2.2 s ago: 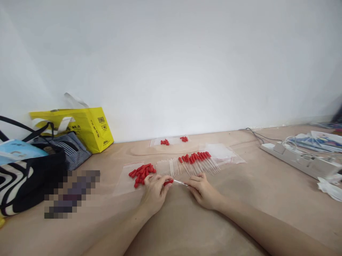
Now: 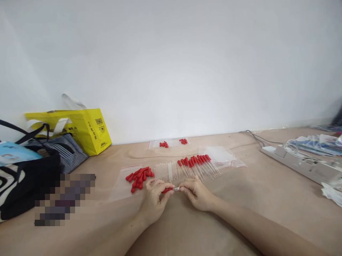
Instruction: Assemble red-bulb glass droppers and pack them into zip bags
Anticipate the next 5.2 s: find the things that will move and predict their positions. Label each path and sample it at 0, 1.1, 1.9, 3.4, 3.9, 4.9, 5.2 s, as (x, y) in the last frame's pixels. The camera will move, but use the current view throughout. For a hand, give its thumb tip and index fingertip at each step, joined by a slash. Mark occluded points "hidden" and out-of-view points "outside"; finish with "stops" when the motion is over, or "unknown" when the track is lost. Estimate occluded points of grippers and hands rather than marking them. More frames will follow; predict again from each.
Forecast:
red rubber bulb: (168, 190) (180, 163) stops
glass dropper tube: (180, 188) (184, 172) hidden hidden hidden hidden hidden
red rubber bulb: hidden hidden (147, 175) (169, 193) (168, 188) (168, 195) (169, 198)
glass dropper tube: hidden hidden hidden (185, 192) (180, 185) (180, 192) (180, 194)
left hand: (172, 191)/(174, 190) (147, 180)/(146, 178) (149, 174)/(148, 174) (170, 193)/(172, 194) (169, 190)/(171, 189) (173, 195)/(173, 197) (174, 197)/(174, 200)
right hand: (183, 188)/(180, 194) (185, 170)/(187, 168) (181, 170)/(182, 172) (191, 192)/(193, 191) (188, 186)/(185, 190) (187, 193)/(180, 195) (186, 194)/(181, 197)

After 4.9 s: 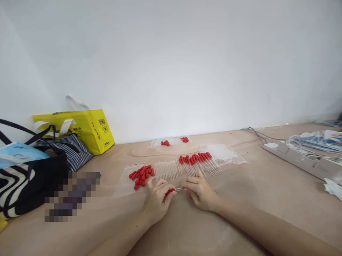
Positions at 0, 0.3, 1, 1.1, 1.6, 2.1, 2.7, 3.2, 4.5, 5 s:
red rubber bulb: (170, 191) (171, 193) (171, 187) (170, 176) (181, 160) stops
glass dropper tube: (181, 188) (182, 190) (181, 189) (181, 181) (186, 168) hidden hidden hidden hidden hidden
red rubber bulb: hidden hidden hidden hidden hidden hidden (148, 174) (156, 172) (170, 184) (171, 189)
left hand: (174, 191)/(175, 193) (175, 193)/(175, 196) (172, 187)/(174, 185) (167, 182)/(167, 175) (149, 178)/(148, 173) (149, 177)/(145, 176) (150, 174)/(149, 172) (154, 175)/(156, 174) (171, 185)/(172, 186) (174, 188)/(175, 191)
right hand: (188, 189)/(182, 192) (187, 190)/(182, 193) (185, 190)/(181, 190) (185, 183)/(182, 184) (189, 164)/(189, 163) (181, 165)/(184, 167) (180, 165)/(182, 168) (190, 187)/(193, 189) (186, 184)/(184, 188) (184, 188)/(183, 191)

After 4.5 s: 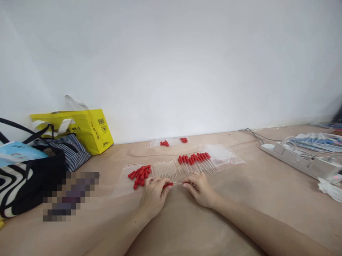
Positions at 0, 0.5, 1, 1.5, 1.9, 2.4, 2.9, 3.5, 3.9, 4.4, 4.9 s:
red rubber bulb: (169, 184) (170, 189) (171, 191) (169, 186) (170, 184) (174, 161) stops
glass dropper tube: (181, 183) (181, 187) (181, 189) (181, 185) (179, 183) (180, 169) (182, 168) hidden hidden hidden hidden
red rubber bulb: hidden hidden hidden hidden hidden hidden hidden hidden (136, 172) (169, 189) (169, 189)
left hand: (170, 185)/(171, 186) (173, 188)/(173, 191) (174, 190)/(175, 194) (173, 187)/(175, 186) (171, 184)/(174, 186) (154, 175)/(153, 166) (144, 174)/(142, 173) (142, 171)/(139, 173) (140, 169)/(139, 172) (166, 189)/(166, 189) (170, 189)/(172, 190)
right hand: (185, 184)/(183, 188) (183, 187)/(182, 191) (181, 189)/(179, 193) (181, 184)/(181, 189) (181, 185)/(178, 190) (184, 176)/(181, 176) (182, 168)/(182, 168) (178, 166)/(178, 167) (179, 166)/(179, 168) (196, 187)/(198, 187) (189, 188)/(192, 188)

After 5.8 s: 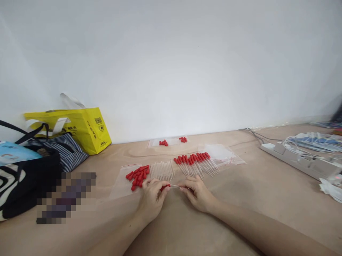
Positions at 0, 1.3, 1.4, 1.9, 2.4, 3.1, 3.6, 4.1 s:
red rubber bulb: (166, 186) (168, 190) (170, 192) (174, 163) stops
glass dropper tube: (178, 186) (179, 189) (180, 191) (179, 171) hidden hidden hidden hidden
red rubber bulb: hidden hidden hidden hidden hidden (155, 179) (169, 190) (169, 186)
glass dropper tube: hidden hidden hidden hidden hidden (173, 169) (185, 180) (181, 186)
left hand: (168, 187)/(170, 189) (171, 191)/(171, 193) (171, 193)/(173, 195) (145, 175)/(144, 169) (143, 173)/(141, 174) (154, 180)/(153, 182) (170, 189)/(172, 191) (169, 187)/(172, 188)
right hand: (182, 188)/(177, 190) (181, 189)/(178, 192) (181, 192)/(180, 193) (179, 170)/(179, 167) (174, 166)/(176, 168) (177, 168)/(177, 170) (193, 183)/(186, 183) (185, 187)/(182, 192)

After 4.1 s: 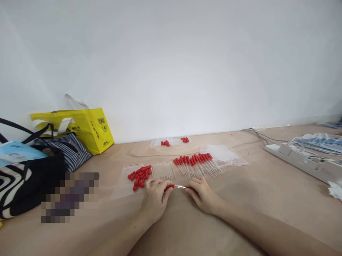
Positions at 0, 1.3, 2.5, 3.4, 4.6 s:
red rubber bulb: (170, 186) (170, 193) (176, 163) (172, 163) (172, 163)
glass dropper tube: (182, 187) (182, 190) (182, 169) hidden (178, 174)
red rubber bulb: hidden hidden hidden (154, 175) (170, 187)
left hand: (171, 187)/(173, 189) (176, 194)/(175, 195) (142, 176)/(140, 175) (151, 178)/(150, 178) (169, 189)/(173, 187)
right hand: (187, 188)/(184, 193) (185, 190)/(183, 195) (183, 168)/(183, 167) (176, 169)/(176, 170) (192, 183)/(194, 185)

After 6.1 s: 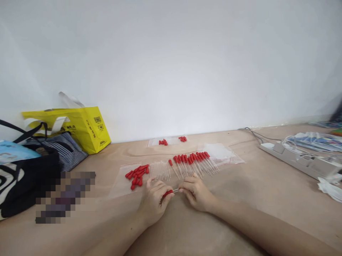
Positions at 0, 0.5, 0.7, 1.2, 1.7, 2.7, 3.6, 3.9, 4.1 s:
red rubber bulb: (168, 193) (167, 190) (170, 170) (174, 160) stops
glass dropper tube: (179, 190) (178, 189) (180, 177) (178, 168) hidden hidden hidden hidden hidden
red rubber bulb: hidden hidden hidden hidden hidden (139, 168) (168, 186) stops
glass dropper tube: hidden hidden hidden hidden hidden (183, 166) (186, 180) (182, 185) (180, 185)
left hand: (172, 193)/(172, 196) (171, 189)/(171, 190) (161, 180)/(160, 173) (142, 174)/(142, 172) (140, 173)/(140, 172) (141, 168)/(141, 168) (168, 186)/(170, 188) stops
right hand: (182, 189)/(180, 194) (183, 191)/(179, 191) (183, 180)/(178, 179) (176, 169)/(176, 167) (172, 167)/(173, 169) (187, 170)/(187, 174) (191, 183)/(187, 185) (186, 186)/(182, 190) (185, 187)/(180, 190)

